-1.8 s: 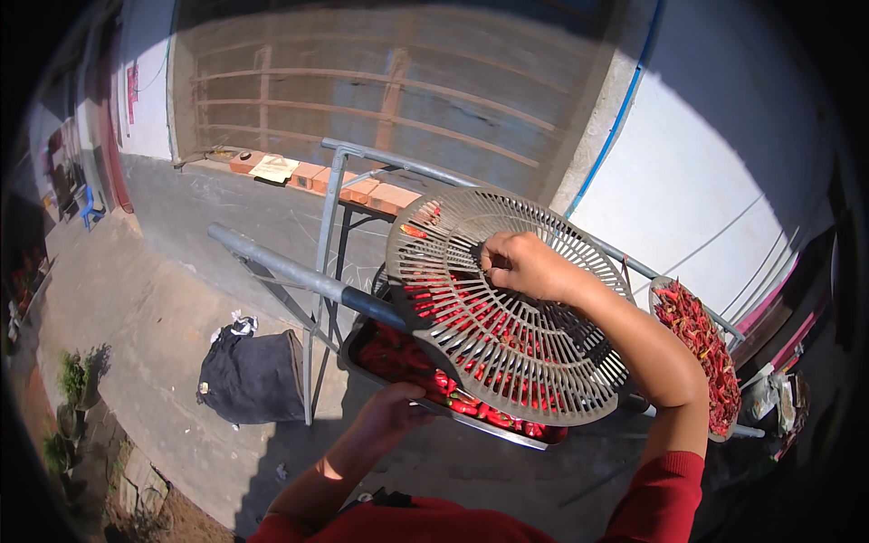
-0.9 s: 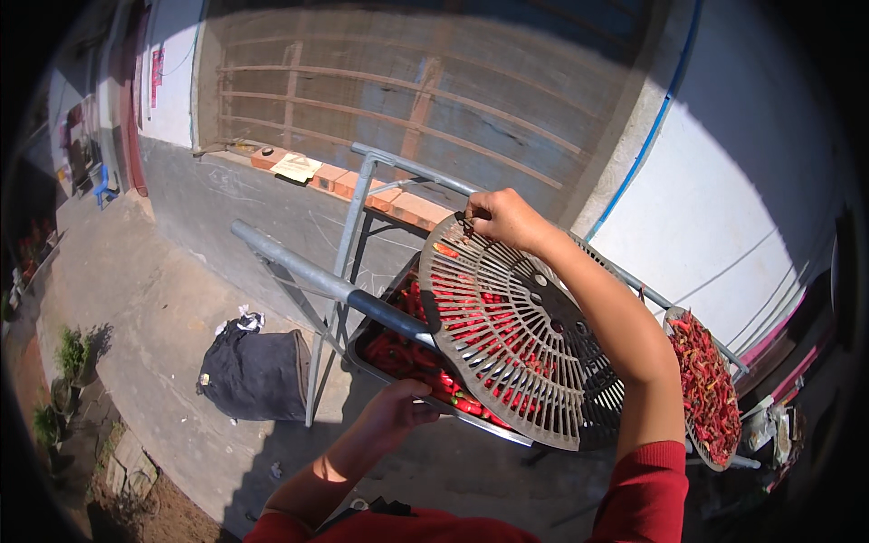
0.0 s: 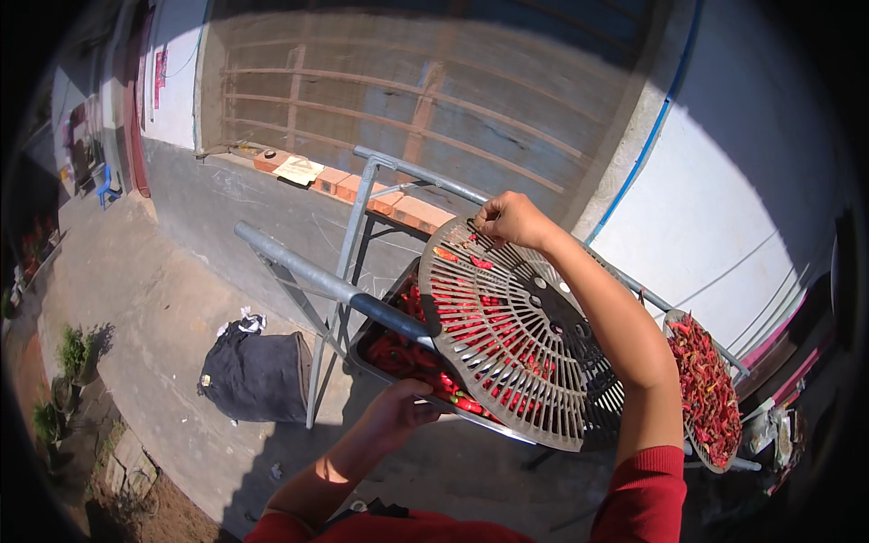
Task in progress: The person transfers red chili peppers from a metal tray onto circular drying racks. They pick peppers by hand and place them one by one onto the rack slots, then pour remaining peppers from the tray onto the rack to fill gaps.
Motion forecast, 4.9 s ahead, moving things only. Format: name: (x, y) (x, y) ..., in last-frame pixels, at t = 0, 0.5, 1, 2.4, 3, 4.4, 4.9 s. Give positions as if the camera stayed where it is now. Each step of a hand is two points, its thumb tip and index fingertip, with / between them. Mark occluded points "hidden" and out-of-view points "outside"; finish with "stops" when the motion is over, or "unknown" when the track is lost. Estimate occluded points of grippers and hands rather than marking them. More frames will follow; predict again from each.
rectangular metal tray of red chilies: (455, 353) (455, 356) (454, 357) (477, 371) (473, 366) (505, 393) (539, 409)
small bunch of dried chilies: (481, 231) (473, 236) (479, 223) (538, 275) (445, 246) (726, 344) hidden
left hand: (424, 387)/(437, 381) (423, 391)/(438, 384) (423, 393)/(437, 387) (422, 395)/(434, 389) (419, 396)/(431, 389) (442, 413)/(456, 403) (481, 434)/(491, 421)
right hand: (482, 234)/(479, 229) (478, 241)/(472, 233) (487, 231)/(484, 225) (526, 284)/(517, 261) (451, 245)/(453, 239) (717, 347)/(717, 341) (604, 341)/(602, 331)

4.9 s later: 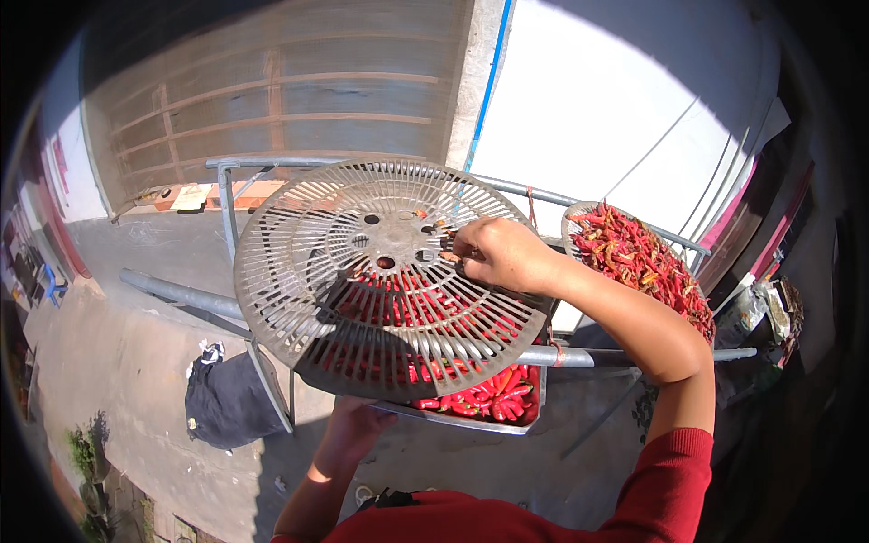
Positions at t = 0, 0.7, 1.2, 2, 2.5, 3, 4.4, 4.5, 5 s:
rectangular metal tray of red chilies: (429, 353) (434, 347) (442, 342) (446, 338) (459, 335) (473, 337) (462, 346) stops
shriveled dried red chilies: (451, 254) (449, 230) (467, 219) (461, 225) (525, 191) hidden hidden hidden hidden
left hand: (369, 394)/(380, 377) (377, 392)/(390, 374) (376, 376)/(394, 362) (379, 367)/(397, 364) (387, 366)/(399, 384) (391, 365)/(404, 369) (377, 360)/(398, 360) (377, 362)/(396, 360) (379, 363)/(398, 375)
right hand: (471, 259)/(467, 249) (457, 237)/(458, 232) (465, 221)/(471, 219) (468, 231)/(468, 229) (534, 175)/(532, 183) (541, 248)/(531, 238) (460, 237)/(453, 225) (458, 236)/(452, 224) (453, 220)/(456, 204)

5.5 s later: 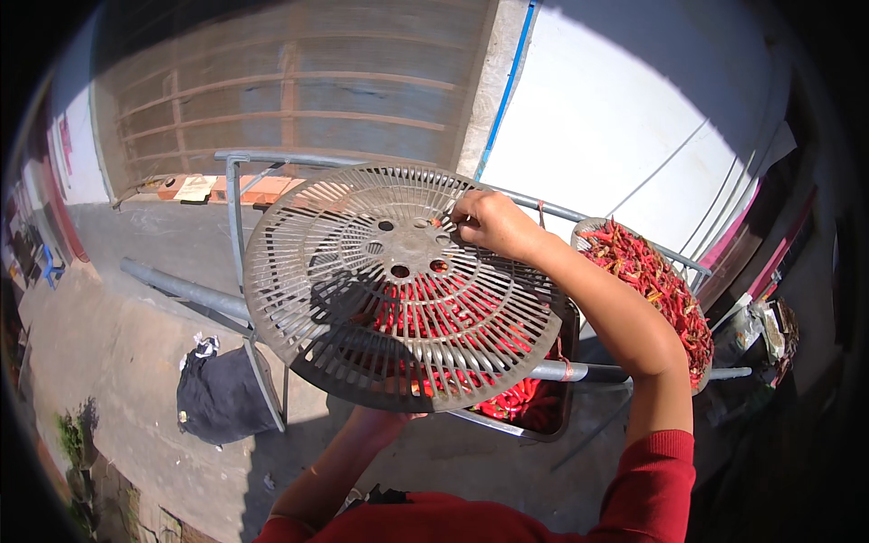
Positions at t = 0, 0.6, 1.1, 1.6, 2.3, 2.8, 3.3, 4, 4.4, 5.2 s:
rectangular metal tray of red chilies: (464, 353) (467, 351) (454, 351) (452, 348) (454, 342) (459, 345) (444, 355) (413, 379) (401, 421) outside
left hand: (380, 369)/(397, 363) (395, 383)/(395, 364) (375, 380)/(383, 367) (368, 370)/(390, 364) (366, 358)/(381, 352) (399, 385)/(397, 365) (362, 374)/(388, 369) (353, 429)/(369, 421) (360, 471)/(371, 455) outside
right hand: (466, 226)/(460, 219) (623, 241)/(619, 220) (457, 223)/(455, 216) (441, 225)/(433, 220) (439, 227)/(434, 222) (489, 193)/(487, 192) (526, 245)/(517, 226) (606, 220)/(597, 206) (682, 321)/(681, 308) (426, 489)/(421, 487)

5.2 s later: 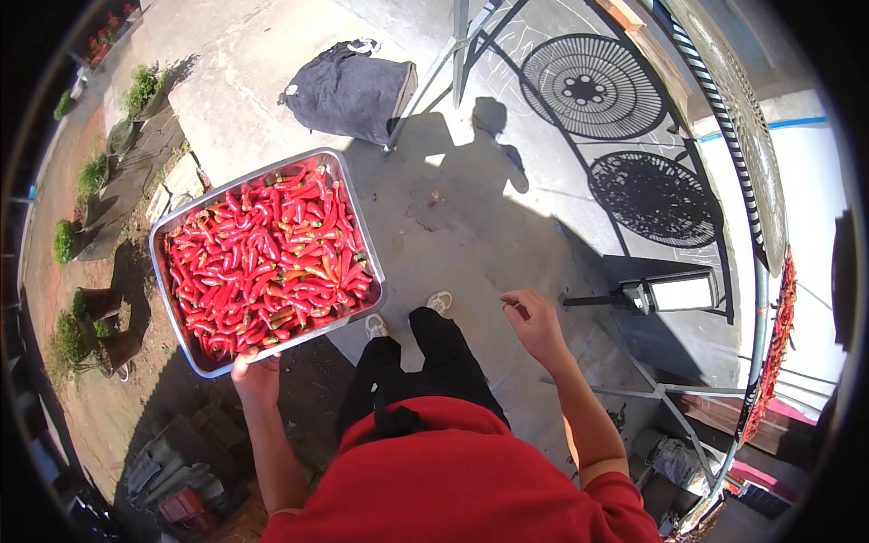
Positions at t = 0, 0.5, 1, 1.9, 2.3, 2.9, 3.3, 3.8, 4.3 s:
rectangular metal tray of red chilies: (266, 261) (304, 280) (310, 310) (309, 299) (314, 293) (319, 279) (313, 289) (316, 285) (313, 274)
dried red chili scraps: (433, 202) (433, 202) (433, 202) (343, 186) (433, 194) (426, 236) (429, 219) (430, 218) (430, 244)
left hand: (245, 352)/(242, 323) (311, 349)/(303, 334) (319, 361)/(309, 350) (327, 348)/(312, 338) (322, 347)/(312, 334) (328, 339)/(316, 328) (326, 344)/(311, 334) (329, 338)/(317, 327) (327, 333)/(327, 319)
right hand: (506, 307)/(502, 300) (456, 250)/(457, 252) (402, 216)/(403, 219) (342, 191)/(348, 189) (435, 193)/(439, 194) (426, 235)/(425, 236) (427, 219)/(434, 222) (427, 219)/(430, 220) (429, 236)/(428, 240)

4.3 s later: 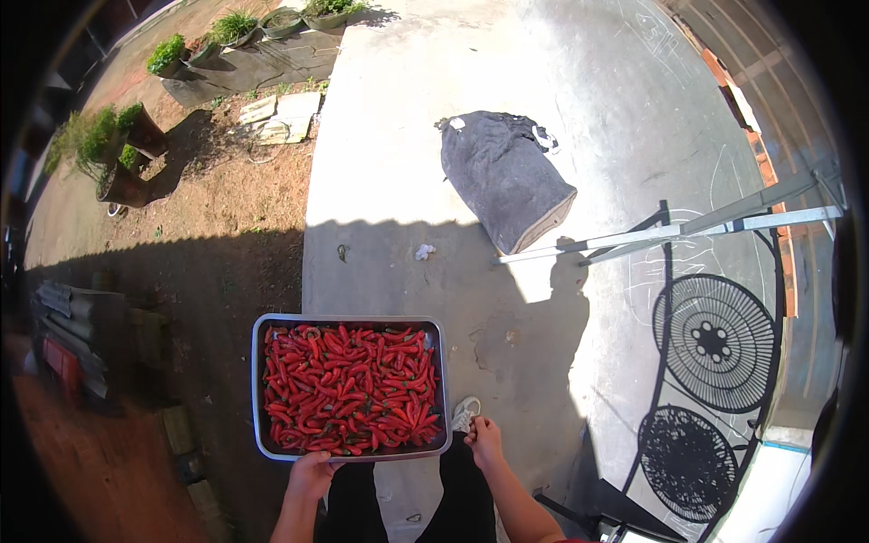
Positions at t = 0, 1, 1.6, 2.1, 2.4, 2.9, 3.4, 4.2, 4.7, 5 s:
rectangular metal tray of red chilies: (350, 387) (536, 373) (611, 541) (652, 520) (672, 500) (681, 507) (690, 527) hidden hidden hidden
round gray slotted drying rack: (785, 479) (785, 479) hidden (787, 448) (789, 445) (782, 468) stops
left hand: (324, 455)/(333, 439) (334, 397)/(373, 360) outside/(516, 541) outside (577, 542)/(595, 525) outside outside unknown

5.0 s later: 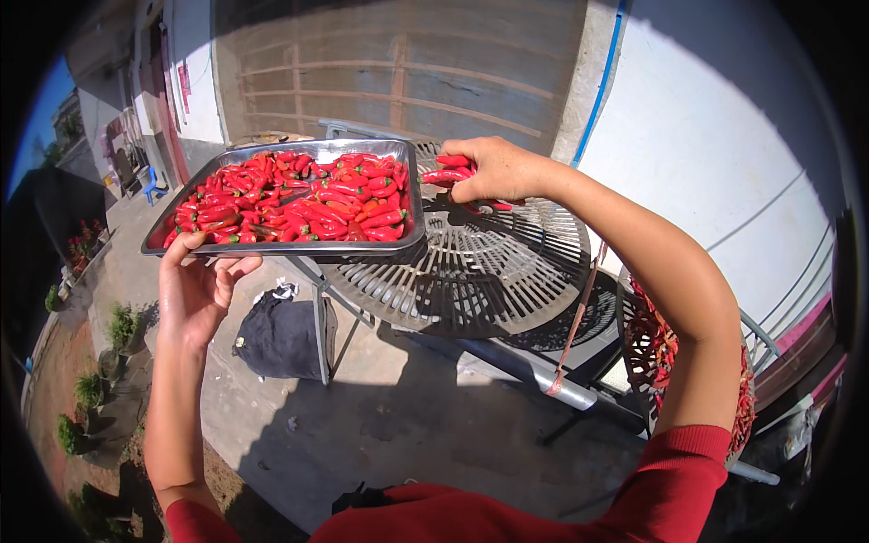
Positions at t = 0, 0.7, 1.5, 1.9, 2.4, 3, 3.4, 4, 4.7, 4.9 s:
rectangular metal tray of red chilies: (296, 198) (302, 214) (310, 204) (305, 156) (289, 164) (260, 169) (251, 161) (272, 155) (273, 157) (279, 153)
handful of fresh red chilies: (462, 179) (500, 244) stops
handful of fresh red chilies: hidden hidden (398, 219) (367, 168) (362, 144) (406, 203) (402, 239) stops
handful of fresh red chilies: hidden hidden hidden hidden hidden hidden hidden (331, 145) (357, 166) (371, 164)
left hand: (199, 230)/(229, 223) (187, 248)/(214, 248) (252, 237)/(283, 224) (252, 186)/(268, 186) (240, 185)/(256, 187) (210, 197)/(223, 197) (205, 190)/(220, 189) (234, 183)/(248, 180) (241, 178)/(256, 177) (245, 176)/(260, 176)
right hand: (454, 198)/(445, 177) (502, 202)/(502, 184) (378, 260)/(356, 192) (362, 199)/(338, 159) (365, 157)/(354, 142) (404, 205)/(394, 190) (400, 138)/(398, 124) (325, 166)/(347, 124) (360, 197)/(351, 167) (378, 190)/(365, 163)

